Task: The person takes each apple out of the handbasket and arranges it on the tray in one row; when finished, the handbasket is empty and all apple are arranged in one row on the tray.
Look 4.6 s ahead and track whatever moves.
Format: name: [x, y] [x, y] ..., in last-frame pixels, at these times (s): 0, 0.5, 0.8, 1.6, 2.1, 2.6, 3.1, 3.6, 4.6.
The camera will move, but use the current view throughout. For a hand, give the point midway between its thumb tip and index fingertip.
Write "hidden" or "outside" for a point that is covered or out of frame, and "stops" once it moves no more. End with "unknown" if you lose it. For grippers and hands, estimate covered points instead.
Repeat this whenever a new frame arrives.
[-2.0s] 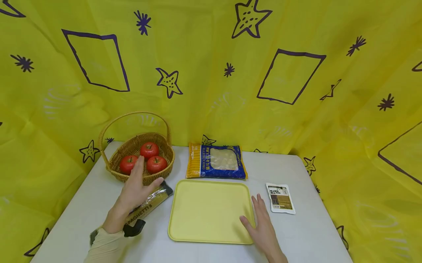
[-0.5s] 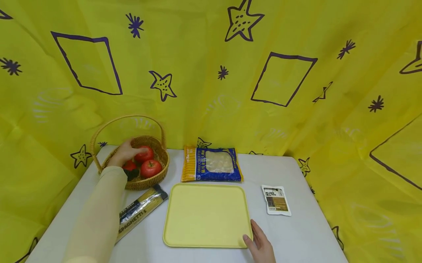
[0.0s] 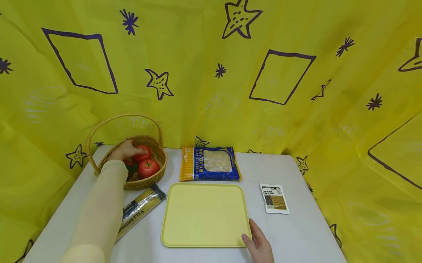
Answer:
red apple: [142, 153] [142, 153] [142, 153] [141, 148] [159, 157] [199, 184] [222, 197] [232, 204] [234, 207]
left hand: [142, 146] [146, 157] [145, 157] [145, 145] [164, 154] [206, 183] [229, 195] [239, 203] [241, 206]

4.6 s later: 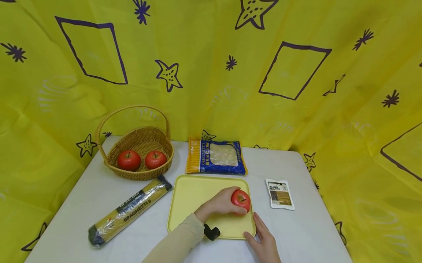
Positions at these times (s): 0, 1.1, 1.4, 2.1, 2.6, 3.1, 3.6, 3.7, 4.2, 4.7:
red apple: [156, 160] [156, 160] [156, 160] [156, 159] [156, 159] [156, 158] [152, 149] [152, 148] [170, 154] [196, 178]
left hand: [247, 201] [184, 151] [160, 139] [160, 150] [162, 154] [161, 156] [156, 146] [157, 145] [176, 152] [204, 176]

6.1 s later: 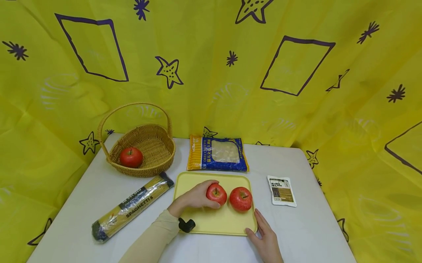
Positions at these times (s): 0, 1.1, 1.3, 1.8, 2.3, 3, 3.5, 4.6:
red apple: [131, 157] [131, 157] [131, 157] [131, 157] [131, 157] [133, 156] [134, 156] [161, 158]
left hand: [222, 195] [198, 166] [178, 157] [141, 139] [134, 137] [140, 151] [138, 160] [167, 158]

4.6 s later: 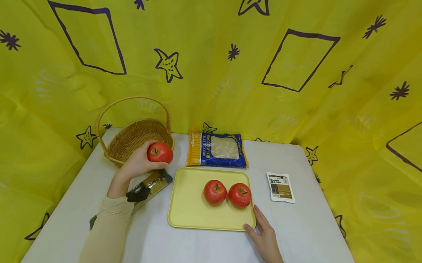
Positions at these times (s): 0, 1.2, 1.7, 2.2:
red apple: [160, 154] [189, 190] stops
left hand: [166, 154] [195, 189] stops

